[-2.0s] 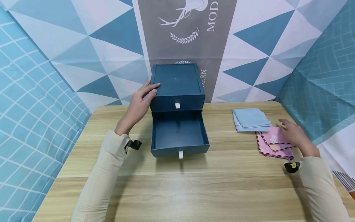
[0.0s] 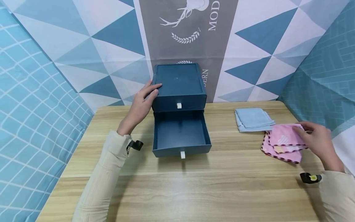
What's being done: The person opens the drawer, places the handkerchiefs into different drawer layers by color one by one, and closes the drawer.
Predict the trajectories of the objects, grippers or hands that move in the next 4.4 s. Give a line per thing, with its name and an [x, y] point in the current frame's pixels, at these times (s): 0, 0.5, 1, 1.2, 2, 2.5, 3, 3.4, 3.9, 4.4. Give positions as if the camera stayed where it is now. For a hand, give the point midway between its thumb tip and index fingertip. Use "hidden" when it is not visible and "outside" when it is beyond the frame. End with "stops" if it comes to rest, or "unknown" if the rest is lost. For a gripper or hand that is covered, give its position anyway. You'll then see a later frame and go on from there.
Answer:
pink handkerchief with striped edging: [283, 142] [290, 142] [291, 139] [290, 137] [279, 133] [268, 129] [253, 126] [239, 120] [220, 116] [202, 116]
right hand: [295, 127] [303, 127] [304, 123] [303, 122] [293, 118] [283, 115] [272, 112] [257, 106] [237, 103] [214, 104]

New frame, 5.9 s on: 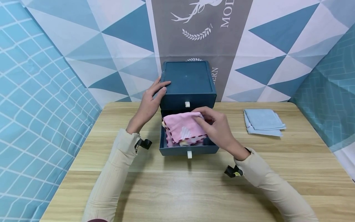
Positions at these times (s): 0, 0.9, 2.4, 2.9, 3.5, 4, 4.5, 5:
right hand: [190, 117] [189, 121] [200, 153] [189, 167] [176, 156] [177, 161] [175, 157] [176, 151]

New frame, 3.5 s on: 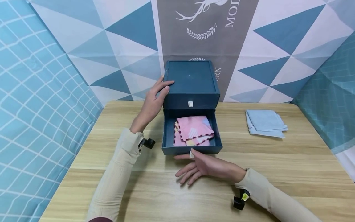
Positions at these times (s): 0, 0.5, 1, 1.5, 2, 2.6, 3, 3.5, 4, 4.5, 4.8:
dark blue drawer with white tab: [191, 133] [191, 132] [191, 131] [191, 127] [191, 124] [190, 120] [190, 116] stops
right hand: [179, 156] [180, 161] [178, 157] [179, 150] [180, 142] [179, 131] [179, 124] [180, 124] [185, 137] [180, 134] [180, 133]

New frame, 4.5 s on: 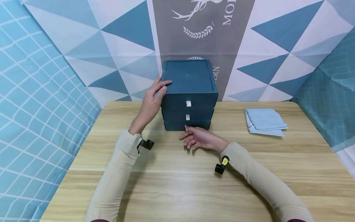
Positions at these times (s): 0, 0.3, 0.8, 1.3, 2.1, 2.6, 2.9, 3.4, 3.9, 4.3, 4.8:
dark blue drawer with white tab: [188, 125] [187, 124] [186, 126] [186, 131] [188, 137] [189, 142] stops
right hand: [179, 134] [178, 133] [181, 135] [181, 143] [183, 156] [184, 168] [182, 172] [195, 172] [223, 137] [239, 116] [250, 107]

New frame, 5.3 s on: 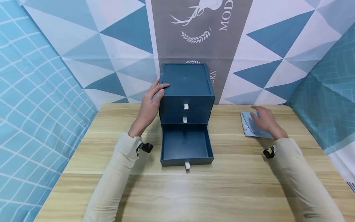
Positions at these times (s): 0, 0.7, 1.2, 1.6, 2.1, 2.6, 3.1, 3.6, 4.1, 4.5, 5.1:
light blue handkerchief: [256, 125] [259, 124] [260, 125] [261, 126] [261, 125] [260, 123] [261, 117] [252, 115] [244, 124] [230, 129] [203, 132]
right hand: [250, 110] [261, 113] [265, 116] [267, 115] [270, 112] [271, 110] [271, 106] [267, 105] [262, 111] [246, 117] [212, 124]

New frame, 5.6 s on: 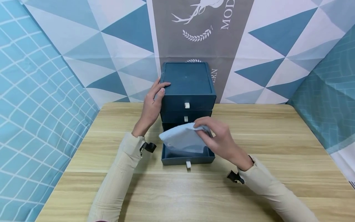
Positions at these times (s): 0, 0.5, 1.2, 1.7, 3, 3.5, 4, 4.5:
dark blue drawer with white tab: [187, 146] [187, 146] [187, 146] [187, 146] [187, 144] [185, 143] [187, 139] [186, 135]
right hand: [192, 130] [191, 130] [186, 131] [192, 129] [182, 174] [178, 169] [181, 159] [180, 149]

